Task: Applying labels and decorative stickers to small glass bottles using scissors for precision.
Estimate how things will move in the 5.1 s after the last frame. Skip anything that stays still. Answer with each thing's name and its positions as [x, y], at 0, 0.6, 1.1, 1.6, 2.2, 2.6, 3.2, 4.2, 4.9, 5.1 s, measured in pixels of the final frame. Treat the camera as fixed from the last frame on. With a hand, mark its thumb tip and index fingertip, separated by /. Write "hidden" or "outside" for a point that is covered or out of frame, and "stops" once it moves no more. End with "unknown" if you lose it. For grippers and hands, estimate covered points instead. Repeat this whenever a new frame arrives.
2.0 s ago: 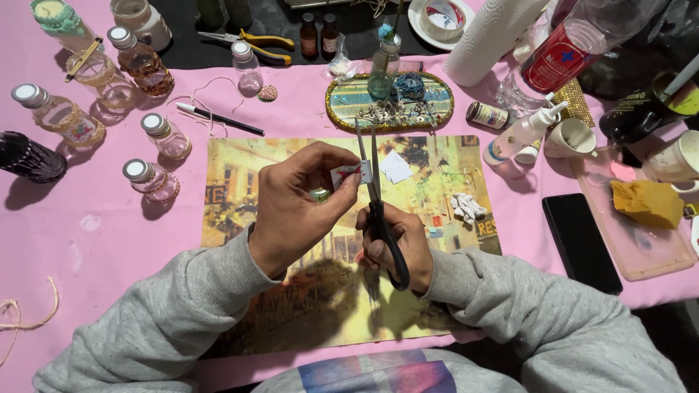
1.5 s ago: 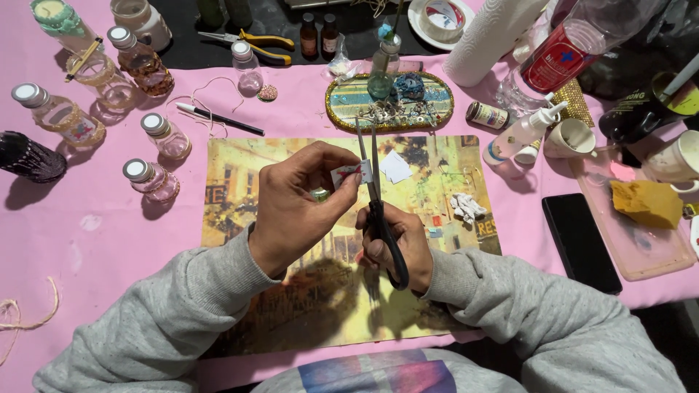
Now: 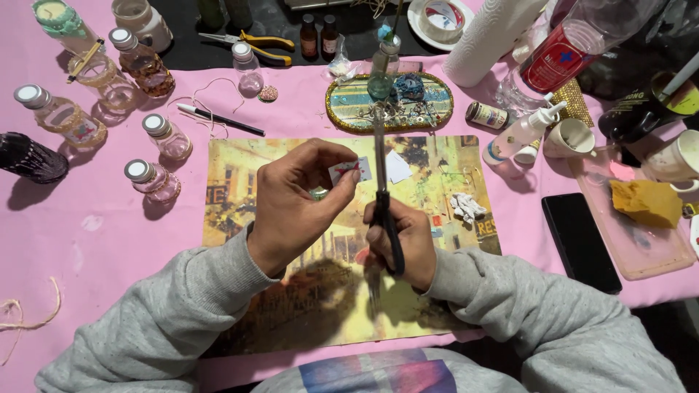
black-handled scissors: [382, 199] [433, 238] [399, 248] stops
colorful floral sticker: [349, 171] [345, 159] [356, 171] [372, 188] [366, 199] [366, 202] [369, 214] stops
left hand: [354, 175]/[352, 161] [349, 162]/[339, 123] [359, 174]/[345, 150] [362, 188]/[353, 174] [369, 195]/[372, 184] [369, 199]/[374, 189] [375, 210]/[380, 205] [372, 209]/[378, 205] stops
right hand: [370, 232]/[365, 225] [449, 259]/[439, 214] [431, 233]/[404, 209] [392, 188]/[387, 170] [386, 192]/[379, 162] [387, 194]/[380, 168] [388, 209]/[386, 186] stops

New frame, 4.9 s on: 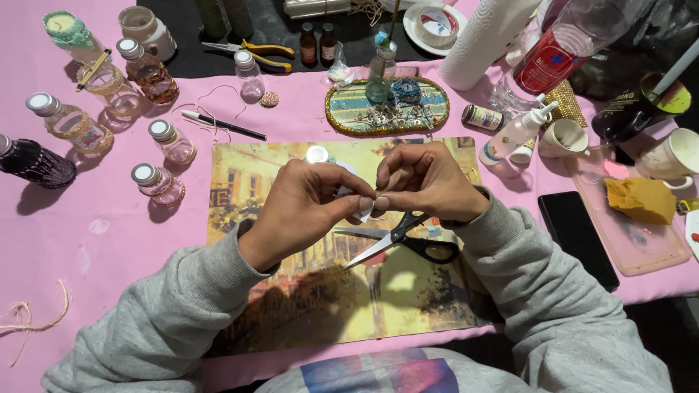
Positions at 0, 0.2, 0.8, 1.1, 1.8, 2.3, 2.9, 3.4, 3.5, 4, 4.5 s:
colorful floral sticker: [364, 207] [363, 207] [363, 209] [363, 209] [370, 204] [362, 198] [353, 183] [382, 153] [379, 100] [343, 132] [386, 132]
glass bottle with mint green bow: [318, 158] [318, 158] [318, 158] [318, 158] [318, 158] [318, 158] [318, 158] [318, 158] [318, 158] [317, 171] [327, 147]
left hand: [365, 201]/[373, 196] [366, 201]/[372, 196] [362, 203]/[369, 198] [362, 203]/[367, 198] [373, 208]/[381, 196] [362, 188]/[366, 181] [350, 172]/[354, 146] [343, 158]/[336, 143] [337, 167]/[325, 160] [319, 197]/[304, 125] [337, 173]/[332, 115]
right hand: [382, 204]/[383, 184] [382, 202]/[382, 182] [381, 205]/[379, 186] [380, 205]/[378, 187] [380, 204]/[393, 177] [395, 175]/[393, 168] [377, 182]/[381, 182] [382, 163]/[381, 159] [384, 147]/[389, 116] [345, 206]/[351, 137] [386, 159]/[398, 133]

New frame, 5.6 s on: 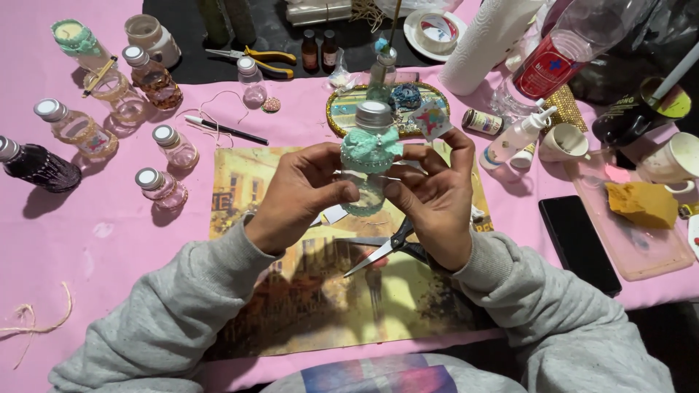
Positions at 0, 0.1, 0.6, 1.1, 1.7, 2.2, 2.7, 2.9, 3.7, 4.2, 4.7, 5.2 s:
colorful floral sticker: [433, 120] [431, 119] [385, 205] [371, 200] [369, 194] stops
left hand: [356, 191]/[363, 156] [358, 190]/[366, 153] [350, 195]/[366, 157] [341, 170]/[373, 145] [340, 170]/[372, 152] [342, 171]/[371, 149] [341, 171]/[372, 148] [336, 168]/[375, 154] [368, 216]/[376, 153] [374, 224]/[378, 157] stops
right hand: [392, 184]/[437, 127] [392, 183]/[435, 125] [404, 202]/[406, 199] [389, 199]/[391, 197] [388, 195]/[392, 194] [387, 193]/[389, 191] [387, 191]/[389, 191] [386, 190]/[390, 191] [387, 191]/[391, 192] [386, 192]/[389, 194] [385, 190]/[389, 192] [380, 192]/[389, 195]

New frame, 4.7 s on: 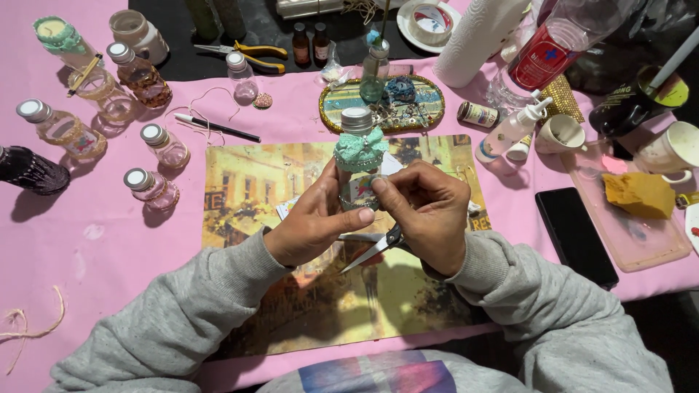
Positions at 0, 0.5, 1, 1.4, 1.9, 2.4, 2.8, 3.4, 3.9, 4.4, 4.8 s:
colorful floral sticker: [362, 190] [362, 189] [362, 189] [361, 188] [364, 197] [358, 191] [356, 188] [359, 192] [358, 196] [369, 202] [373, 209]
glass bottle with mint green bow: [358, 162] [357, 162] [357, 161] [358, 163] [362, 165] [361, 160] [358, 161] [363, 165] [363, 167] [373, 175] [377, 184]
left hand: [368, 217]/[370, 152] [369, 217]/[370, 153] [351, 180]/[367, 158] [343, 180]/[369, 155] [346, 183]/[372, 154] [338, 171]/[366, 145] [362, 200]/[365, 148] [335, 171]/[370, 150] [366, 215]/[367, 157] [357, 191]/[378, 164] [359, 195]/[380, 169]
right hand: [378, 187]/[383, 189] [374, 189]/[384, 192] [371, 185]/[381, 186] [374, 185]/[392, 191] [377, 181]/[378, 186] [368, 188]/[384, 191] [385, 178]/[370, 185] [375, 185]/[360, 147] [379, 186]/[364, 137] [427, 132]/[381, 119] [394, 160]/[374, 138]

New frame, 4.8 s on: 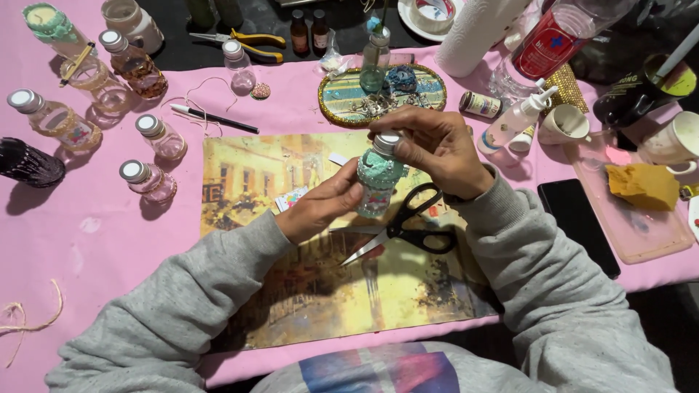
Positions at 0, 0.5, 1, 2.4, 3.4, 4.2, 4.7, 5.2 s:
colorful floral sticker: [375, 201] [368, 177] [343, 182] [336, 183] hidden hidden hidden hidden
glass bottle with mint green bow: [378, 175] [372, 157] [356, 163] [337, 160] [323, 139] [326, 152] [320, 132] [320, 132]
small printed text label: [339, 159] hidden hidden hidden hidden [357, 149] [364, 170] [361, 166]
left hand: [360, 186]/[381, 160] [347, 154]/[339, 129] [371, 191]/[343, 149] [358, 182]/[328, 157] [340, 148]/[346, 134] [331, 165]/[325, 122] [362, 176]/[352, 150] [351, 172]/[359, 155]
right hand: [396, 150]/[376, 127] [388, 138]/[375, 113] [366, 151]/[377, 110] [349, 182]/[341, 147] [347, 178]/[341, 157] [373, 152]/[371, 147] [373, 171]/[376, 144] [393, 158]/[383, 151]

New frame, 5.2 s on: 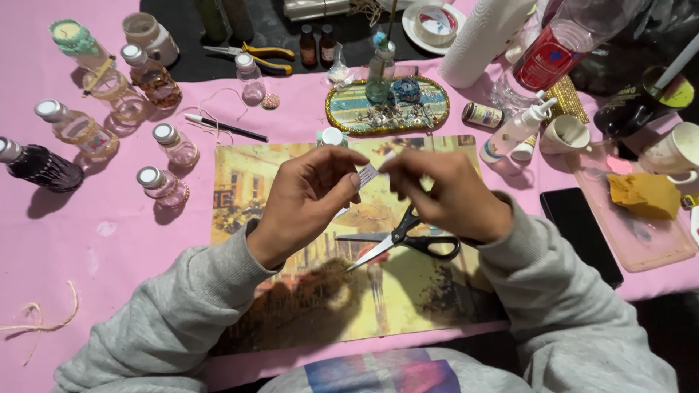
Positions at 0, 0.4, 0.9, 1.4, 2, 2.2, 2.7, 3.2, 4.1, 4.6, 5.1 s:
black-handled scissors: [398, 236] [404, 240] [435, 182] [380, 167] [374, 200] stops
small printed text label: [367, 174] [358, 163] [359, 163] [354, 162] [354, 172] stops
left hand: [357, 179]/[365, 163] [346, 169]/[350, 156] [349, 166]/[351, 155] [346, 166]/[347, 158] [351, 174]/[350, 167] stops
right hand: [398, 166]/[388, 159] [418, 256]/[404, 229] [445, 197]/[437, 183] [392, 196]/[371, 170] [379, 247]/[361, 215] [378, 245]/[363, 217] [378, 238]/[360, 219] [379, 240]/[361, 218] [376, 236]/[362, 221] [374, 236]/[364, 223] [370, 235]/[365, 221]

